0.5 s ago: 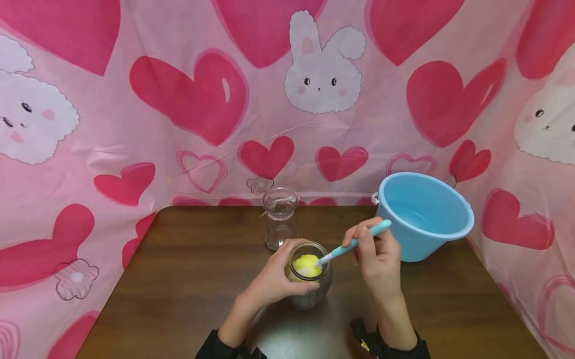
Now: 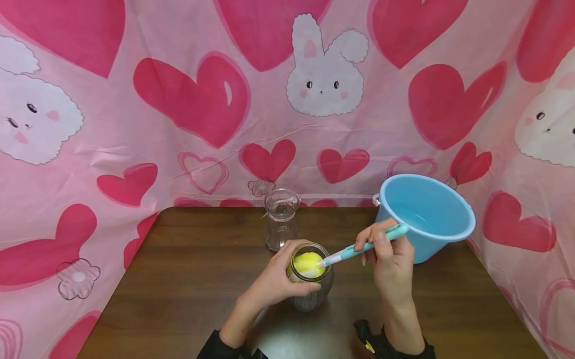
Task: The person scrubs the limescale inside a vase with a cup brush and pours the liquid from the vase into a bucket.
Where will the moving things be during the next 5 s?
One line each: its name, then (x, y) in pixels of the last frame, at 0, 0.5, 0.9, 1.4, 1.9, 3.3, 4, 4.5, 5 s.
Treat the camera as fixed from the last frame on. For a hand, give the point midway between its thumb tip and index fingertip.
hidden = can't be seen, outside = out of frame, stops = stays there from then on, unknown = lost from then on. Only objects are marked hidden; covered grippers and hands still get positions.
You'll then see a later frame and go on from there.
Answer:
cup brush with blue handle and yellow sponge head: (343, 254) (331, 260) (325, 263) (337, 267) (327, 270) (321, 272) (314, 265) stops
right hand: (370, 237) (348, 244) (334, 248) (354, 256) (335, 256) (318, 273) (307, 266) (301, 245) (303, 243)

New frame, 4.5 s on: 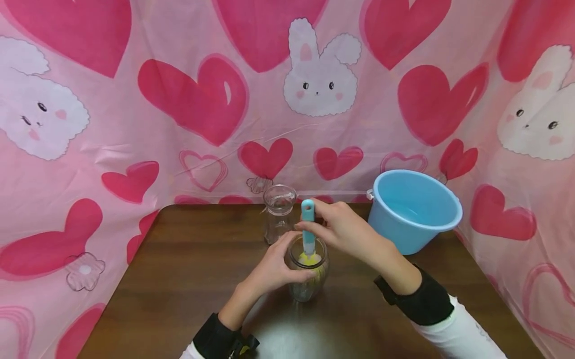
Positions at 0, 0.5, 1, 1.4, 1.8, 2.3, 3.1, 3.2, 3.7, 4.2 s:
cup brush with blue handle and yellow sponge head: (309, 243) (311, 246) (312, 239) (312, 233) (307, 231) (307, 243) (307, 241) (309, 236) (305, 238) (301, 241)
right hand: (301, 230) (303, 229) (300, 217) (303, 209) (299, 208) (302, 222) (303, 223) (305, 219) (301, 221) (298, 222)

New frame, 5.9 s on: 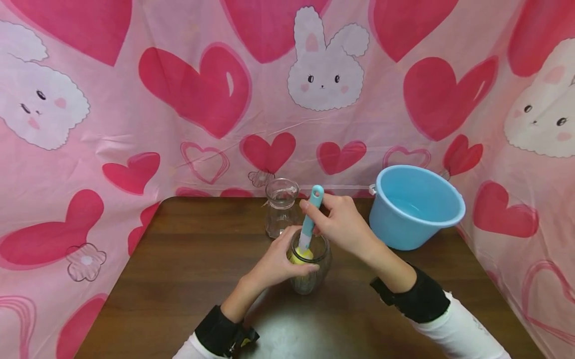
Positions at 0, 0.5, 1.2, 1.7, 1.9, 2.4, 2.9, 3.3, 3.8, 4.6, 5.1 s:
cup brush with blue handle and yellow sponge head: (306, 232) (311, 224) (311, 228) (313, 230) (310, 238) (316, 232) (306, 246) (308, 243) (315, 235) (313, 241) (318, 231)
right hand: (301, 214) (307, 201) (305, 205) (306, 208) (303, 218) (308, 212) (302, 235) (302, 232) (310, 225) (309, 232) (315, 221)

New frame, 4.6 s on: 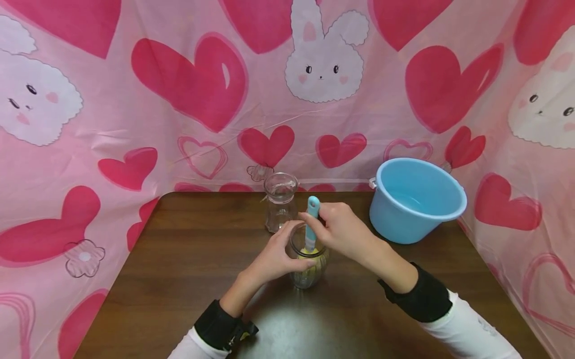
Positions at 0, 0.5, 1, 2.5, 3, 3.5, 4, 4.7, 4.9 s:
cup brush with blue handle and yellow sponge head: (311, 236) (316, 227) (316, 222) (307, 226) (312, 220) (307, 229) (304, 237) (305, 238) (310, 232)
right hand: (308, 227) (313, 216) (311, 211) (300, 211) (309, 203) (299, 214) (297, 224) (296, 220) (301, 213)

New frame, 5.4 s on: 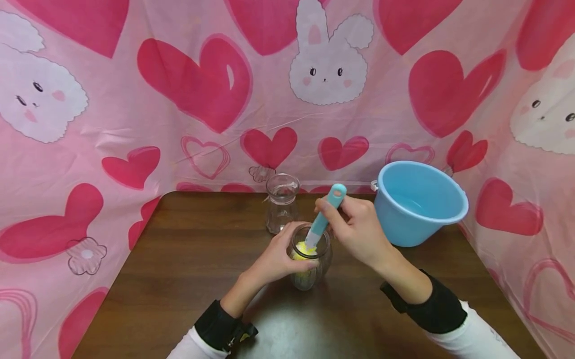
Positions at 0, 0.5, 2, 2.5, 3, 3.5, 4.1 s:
right hand: (314, 211) (320, 207) (316, 220) (311, 219) (307, 222) (308, 225) (306, 228)

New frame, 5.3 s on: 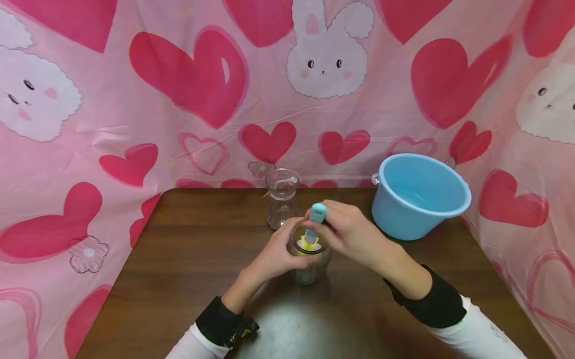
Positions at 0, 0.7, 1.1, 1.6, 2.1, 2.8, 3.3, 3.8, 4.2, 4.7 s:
cup brush with blue handle and yellow sponge head: (313, 231) (312, 226) (303, 240) (306, 226) (303, 231) (305, 239) (302, 240) (303, 243) (306, 227) (312, 215)
right hand: (303, 230) (300, 224) (293, 234) (289, 215) (285, 224) (295, 233) (290, 234) (293, 237) (298, 209) (302, 191)

